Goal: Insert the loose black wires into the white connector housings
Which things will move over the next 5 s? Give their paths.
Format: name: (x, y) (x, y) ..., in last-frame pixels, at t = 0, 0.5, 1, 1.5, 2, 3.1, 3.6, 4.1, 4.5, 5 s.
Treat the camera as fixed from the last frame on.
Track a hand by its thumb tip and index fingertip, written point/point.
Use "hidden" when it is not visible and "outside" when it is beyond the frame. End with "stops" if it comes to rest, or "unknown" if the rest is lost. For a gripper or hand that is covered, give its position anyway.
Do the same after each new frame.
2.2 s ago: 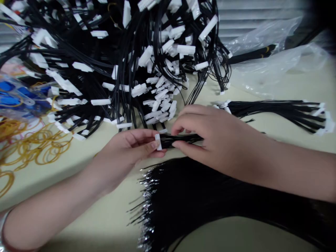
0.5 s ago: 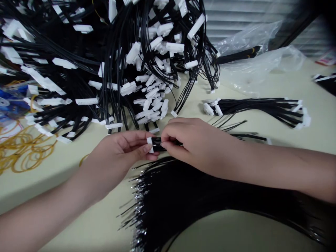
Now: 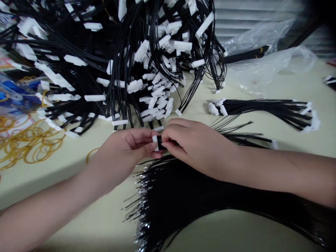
black wire harness with white connector: (162, 143) (195, 137) (168, 140) (168, 140) (174, 141) (167, 141) (166, 140) (166, 139) (166, 143) (198, 138)
left hand: (164, 146)/(164, 137) (159, 140)/(160, 134) (160, 141)/(160, 135) (160, 141)/(159, 134) (159, 143)/(160, 135) (161, 142)/(159, 135) (159, 141)/(162, 135) (158, 141)/(160, 136) (161, 145)/(161, 139) (159, 142)/(161, 137)
right hand: (169, 143)/(172, 148) (160, 175)/(162, 178) (182, 139)/(188, 149) (178, 139)/(181, 146) (168, 145)/(169, 146) (178, 138)/(183, 145) (176, 139)/(182, 147) (176, 139)/(182, 147) (171, 139)/(176, 144) (176, 180)/(168, 184)

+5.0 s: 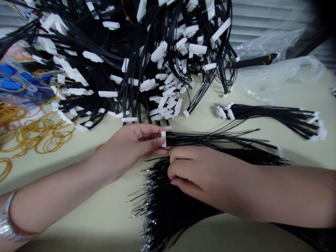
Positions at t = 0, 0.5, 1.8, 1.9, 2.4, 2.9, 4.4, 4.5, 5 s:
black wire harness with white connector: (207, 139) (210, 139) (178, 141) (177, 141) (173, 142) (207, 142) (180, 141) (180, 141) (177, 140)
right hand: (182, 179)/(174, 183) (177, 175)/(181, 181) (188, 137)/(195, 146) (187, 138)/(192, 147) (180, 139)/(182, 147) (173, 183)/(174, 188) (199, 134)/(200, 142) (198, 134)/(198, 142) (194, 132)/(192, 137)

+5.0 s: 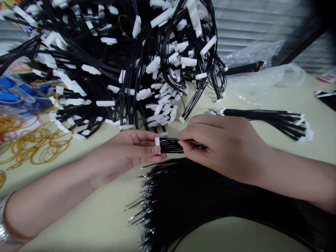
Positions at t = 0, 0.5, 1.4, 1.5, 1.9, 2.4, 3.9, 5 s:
black wire harness with white connector: (173, 146) (172, 147) (172, 149) (172, 149) (170, 149) (173, 149) (168, 150) hidden
left hand: (161, 150)/(163, 139) (162, 152)/(162, 141) (164, 155)/(166, 144) (164, 156)/(165, 143) (165, 155)/(165, 142) (164, 154)/(165, 143) (163, 156)/(165, 144) (187, 202)/(178, 174)
right hand: (188, 138)/(187, 143) (184, 139)/(184, 144) (180, 143)/(178, 148) (180, 143)/(178, 147) (178, 145)/(176, 149) (175, 157)/(169, 162) (176, 146)/(178, 152) unknown

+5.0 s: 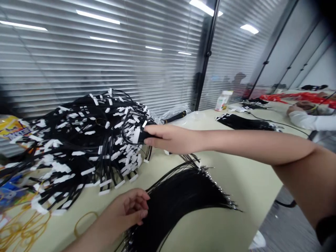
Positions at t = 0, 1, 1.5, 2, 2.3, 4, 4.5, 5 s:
black wire harness with white connector: (165, 143) (185, 193) (160, 199) (220, 124) (242, 112) hidden hidden hidden
left hand: (151, 212)/(148, 201) (136, 207)/(141, 216) (90, 189)/(73, 238) (140, 201)/(141, 194) (147, 240)/(150, 190) (133, 179)/(146, 187) (137, 181)/(143, 186) (140, 186)/(143, 187)

